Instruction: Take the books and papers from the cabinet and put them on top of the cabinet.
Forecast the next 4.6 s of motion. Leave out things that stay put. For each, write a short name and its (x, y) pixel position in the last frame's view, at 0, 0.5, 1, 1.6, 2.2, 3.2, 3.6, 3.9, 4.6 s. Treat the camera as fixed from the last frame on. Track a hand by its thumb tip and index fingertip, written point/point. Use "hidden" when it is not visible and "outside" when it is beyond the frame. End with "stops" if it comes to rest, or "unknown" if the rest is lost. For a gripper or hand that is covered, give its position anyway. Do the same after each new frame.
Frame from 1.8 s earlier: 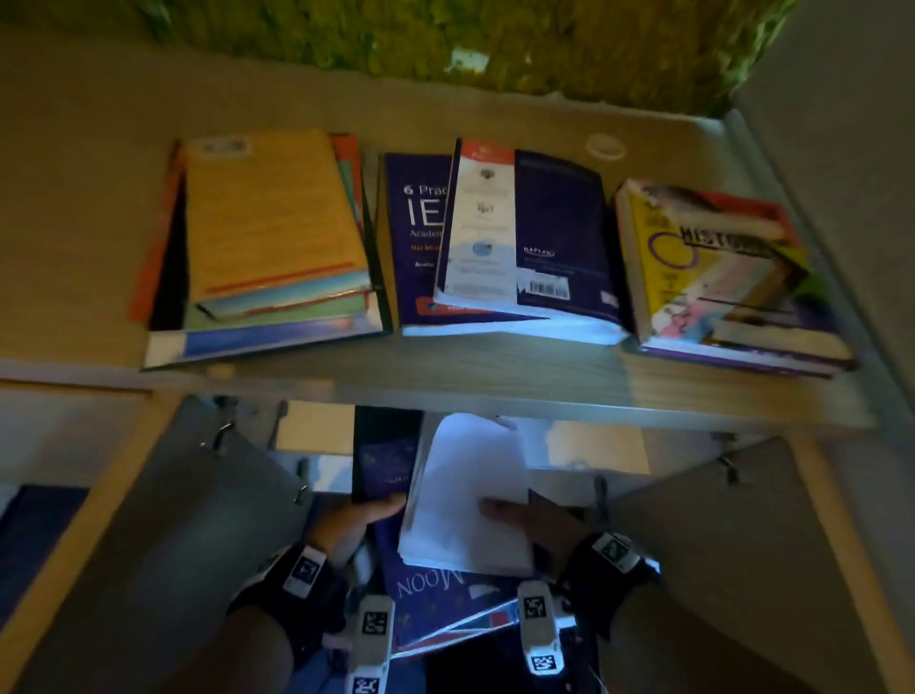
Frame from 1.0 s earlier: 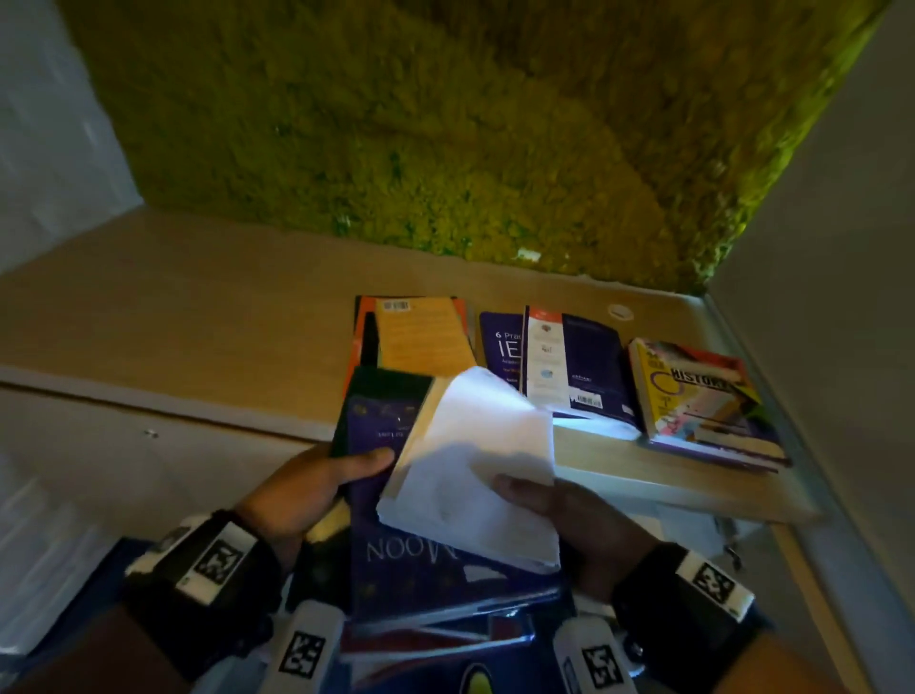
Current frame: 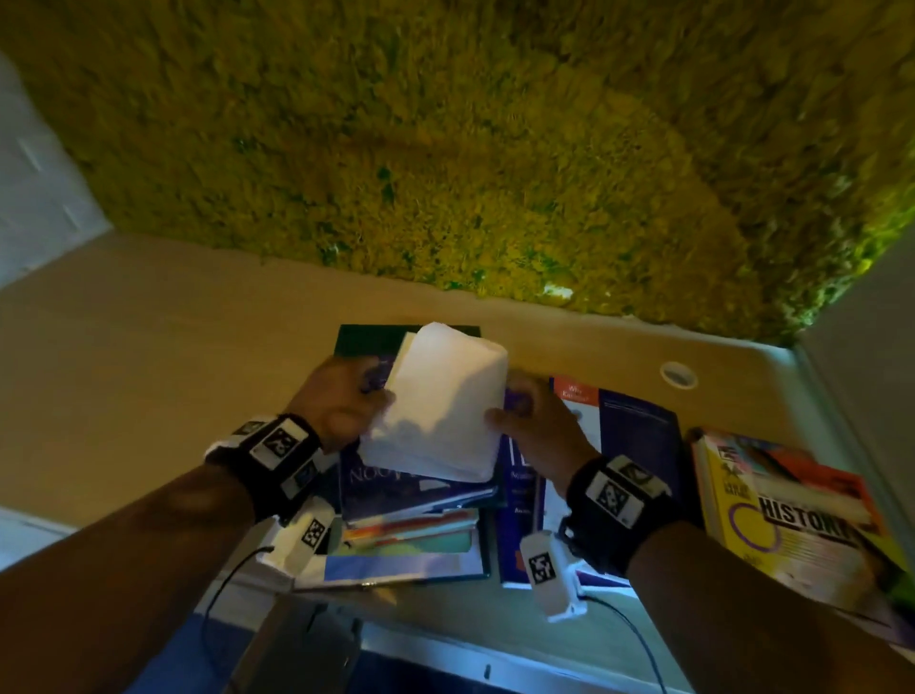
blue spiral journal: (440, 402) (456, 405) (476, 405) (491, 419) (553, 289) (508, 360) (545, 380) (606, 357) (635, 349)
purple Sun & Moon Signs book: (400, 472) (467, 377) stops
left hand: (396, 395)/(385, 369) (434, 375)/(414, 403) (517, 403)/(480, 397) (509, 415)/(491, 406) (505, 311)/(542, 330) (479, 351)/(499, 326) (521, 354)/(521, 305) (554, 365)/(566, 335) (588, 463)/(574, 412)
right hand: (479, 406)/(495, 387) (452, 387)/(465, 397) (477, 380)/(486, 393) (508, 399)/(498, 406) (623, 262)/(588, 238) (558, 391)/(543, 374) (613, 361)/(597, 349) (660, 360)/(657, 328) (633, 371)/(632, 376)

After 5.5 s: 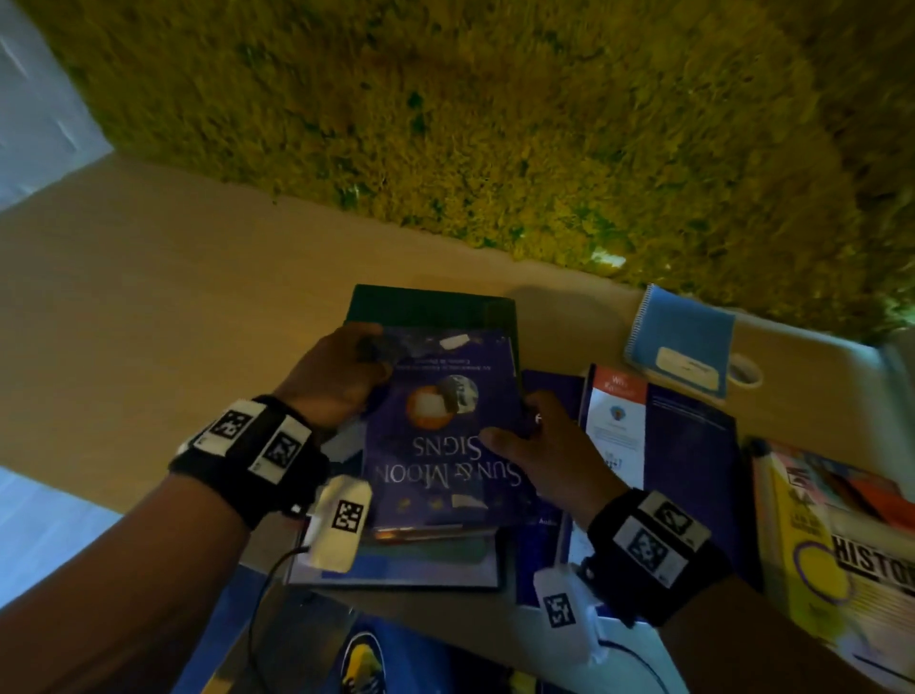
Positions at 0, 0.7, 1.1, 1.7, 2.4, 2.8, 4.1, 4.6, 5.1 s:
purple Sun & Moon Signs book: (446, 426) (405, 384) (216, 312) (175, 397) (186, 403) stops
dark green folder with a picture on one side: (433, 310) (433, 310) (433, 310) (433, 310) (458, 412) (548, 356) (336, 261) (332, 271) (320, 271)
notebook with mountain and sky cover: hidden hidden (377, 452) (377, 452) (377, 452) (377, 452) (377, 452) (377, 452) (429, 458)
left hand: (393, 365)/(386, 335) (435, 329)/(435, 306) (215, 300)/(218, 320) (200, 389)/(183, 361) (426, 393)/(383, 347) (431, 413)/(393, 394) (255, 243)/(247, 256) (314, 331)/(316, 310) (373, 383)/(361, 392)
right hand: (483, 426)/(507, 408) (469, 298)/(447, 265) (337, 326)/(350, 316) (203, 414)/(240, 396) (528, 419)/(534, 417) (637, 372)/(636, 355) (396, 412)/(420, 372) (404, 413)/(424, 368) (451, 409)/(468, 382)

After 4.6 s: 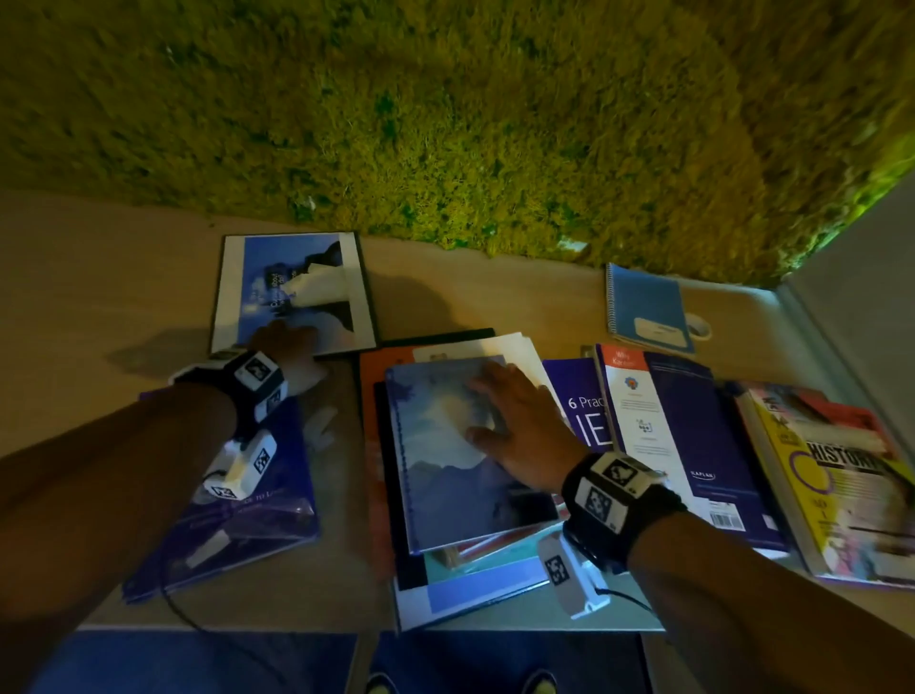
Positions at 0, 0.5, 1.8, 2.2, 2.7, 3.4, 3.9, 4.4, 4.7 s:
dark green folder with a picture on one side: (292, 293) (265, 292) stops
notebook with mountain and sky cover: (460, 454) (488, 472) (701, 348) (771, 310) (765, 336) (736, 275) (677, 304) (706, 306) (684, 316)
left hand: (330, 364)/(319, 341) (435, 406)/(416, 418) (626, 405)/(655, 395) (685, 365)/(715, 319) (739, 236)/(707, 261) (693, 285)/(701, 271) (652, 338)/(645, 331) (632, 330)/(613, 312) (502, 330)/(482, 306)
right hand: (466, 429)/(467, 379) (510, 414)/(507, 384) (720, 388)/(713, 350) (795, 350)/(789, 312) (808, 343)/(825, 356) (752, 305)/(742, 290) (690, 339)/(678, 341) (698, 332)/(695, 335) (564, 398)/(558, 402)

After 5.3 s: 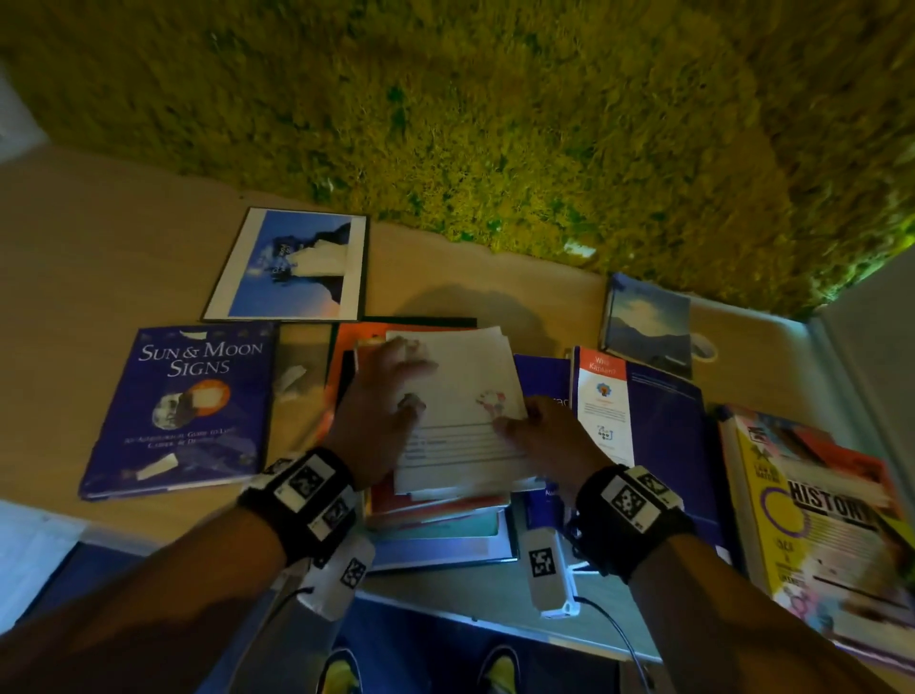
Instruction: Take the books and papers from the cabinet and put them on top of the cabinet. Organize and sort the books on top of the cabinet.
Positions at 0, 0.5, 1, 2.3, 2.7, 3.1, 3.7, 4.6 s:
white paper booklet with small pictures: (450, 408) (481, 393) (393, 357) (675, 317) (675, 319) (669, 318) stops
Meat Dishes cookbook: hidden (549, 401) (578, 379) (557, 446) stops
red-orange notebook: (429, 508) (429, 508) (429, 508) (429, 508) (429, 508) (429, 508) (429, 508) (484, 323)
left hand: (418, 400)/(437, 365) (444, 390)/(449, 327) (355, 344)/(346, 300) (651, 302)/(639, 281) (647, 336)/(640, 305) (640, 353)/(634, 321) (469, 327)/(460, 311) (480, 322)/(490, 328)
right hand: (492, 419)/(494, 411) (534, 398)/(549, 415) (631, 369)/(616, 363) (688, 354)/(675, 345) (672, 346)/(674, 351) (681, 353)/(682, 349) (532, 375)/(527, 374) (487, 375)/(465, 367)

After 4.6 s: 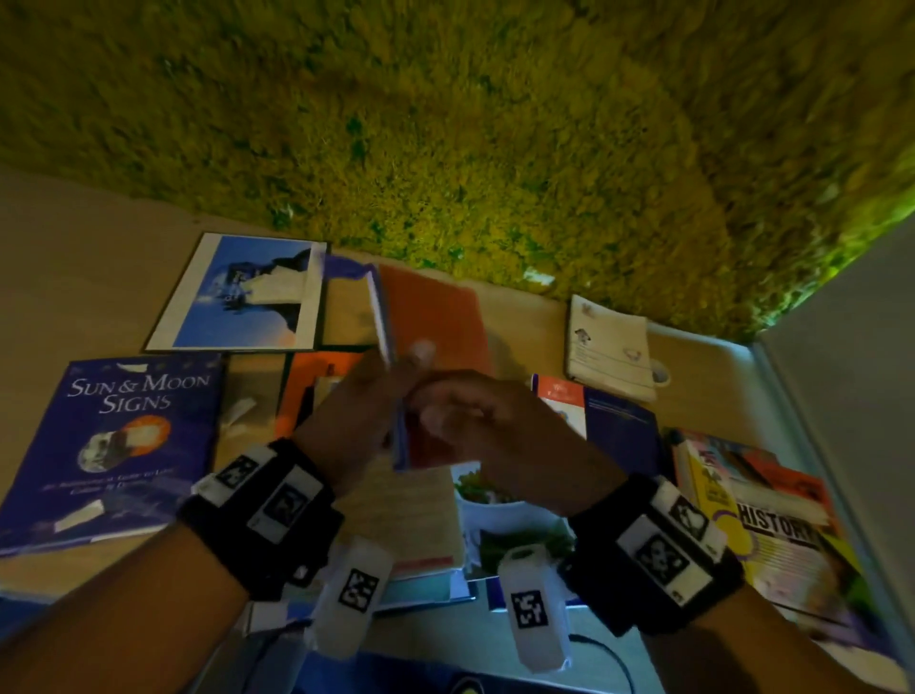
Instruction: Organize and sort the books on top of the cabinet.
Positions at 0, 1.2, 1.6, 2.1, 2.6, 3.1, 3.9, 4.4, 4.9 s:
red-orange notebook: (433, 358) (631, 327) (616, 345) stops
yellow Strange Angels book: (400, 515) (400, 515) (400, 515) (400, 515) (355, 480) (362, 451) (440, 392) (435, 385) (409, 283)
left hand: (430, 356)/(442, 360) (614, 358)/(604, 313) (613, 369)/(609, 368) (448, 363)/(439, 344) (338, 451)/(332, 426) (357, 419)/(354, 364) (375, 397)/(364, 316) (350, 427)/(345, 435) (377, 286)/(356, 281)
right hand: (435, 410)/(414, 402) (670, 343)/(660, 337) (645, 367)/(640, 373) (540, 369)/(531, 368) (401, 455)/(413, 444) (425, 446)/(429, 433) (495, 388)/(479, 362) (480, 389)/(474, 363) (437, 284)/(447, 276)

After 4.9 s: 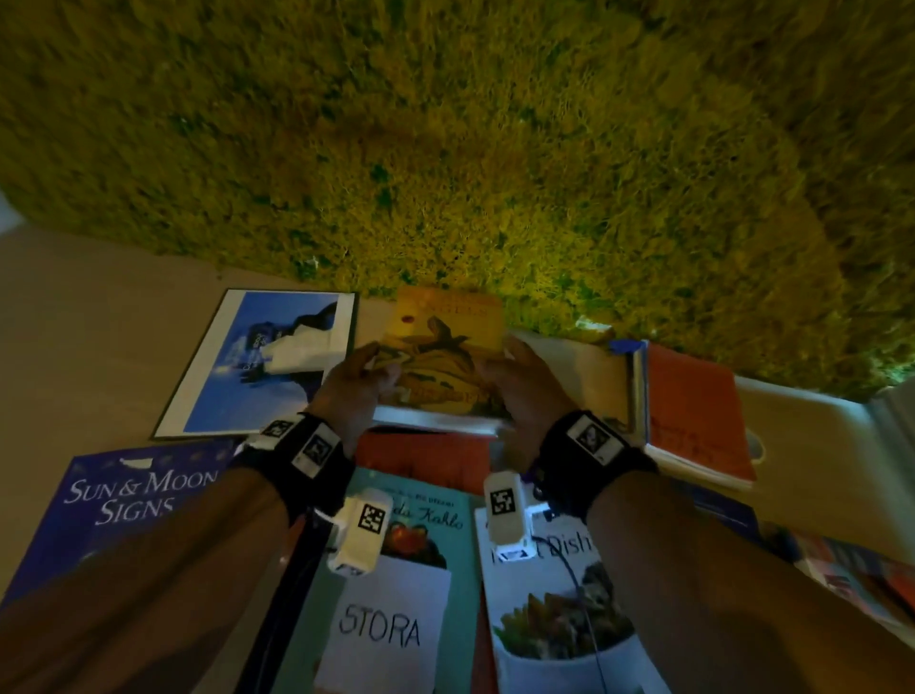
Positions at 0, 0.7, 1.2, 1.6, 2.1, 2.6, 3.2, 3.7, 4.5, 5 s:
Meat Dishes cookbook: (565, 608) (565, 608) (565, 608) (565, 608) (565, 608) (585, 669) (643, 641) (731, 507) (510, 606) (548, 461)
yellow Strange Angels book: (442, 358) (423, 362) stops
teal Frida Kahlo book with STORA note: (383, 608) (383, 608) (383, 608) (358, 673) (333, 677) (463, 632) (542, 646) (525, 651) outside (550, 547)
left hand: (405, 360)/(383, 348) (399, 422)/(372, 359) (335, 573)/(322, 484) (302, 594)/(278, 554) (257, 572)/(253, 569) (360, 561)/(367, 555) (473, 617)/(469, 594) (446, 592)/(446, 572) (469, 624)/(458, 567) (498, 502)/(501, 449)
right hand: (475, 358)/(487, 342) (448, 448)/(468, 383) (447, 561)/(468, 549) outside/(450, 648) outside/(435, 655) (558, 652)/(539, 619) (643, 641)/(628, 633) (844, 566)/(828, 553) (589, 640)/(577, 611) (618, 491)/(617, 465)

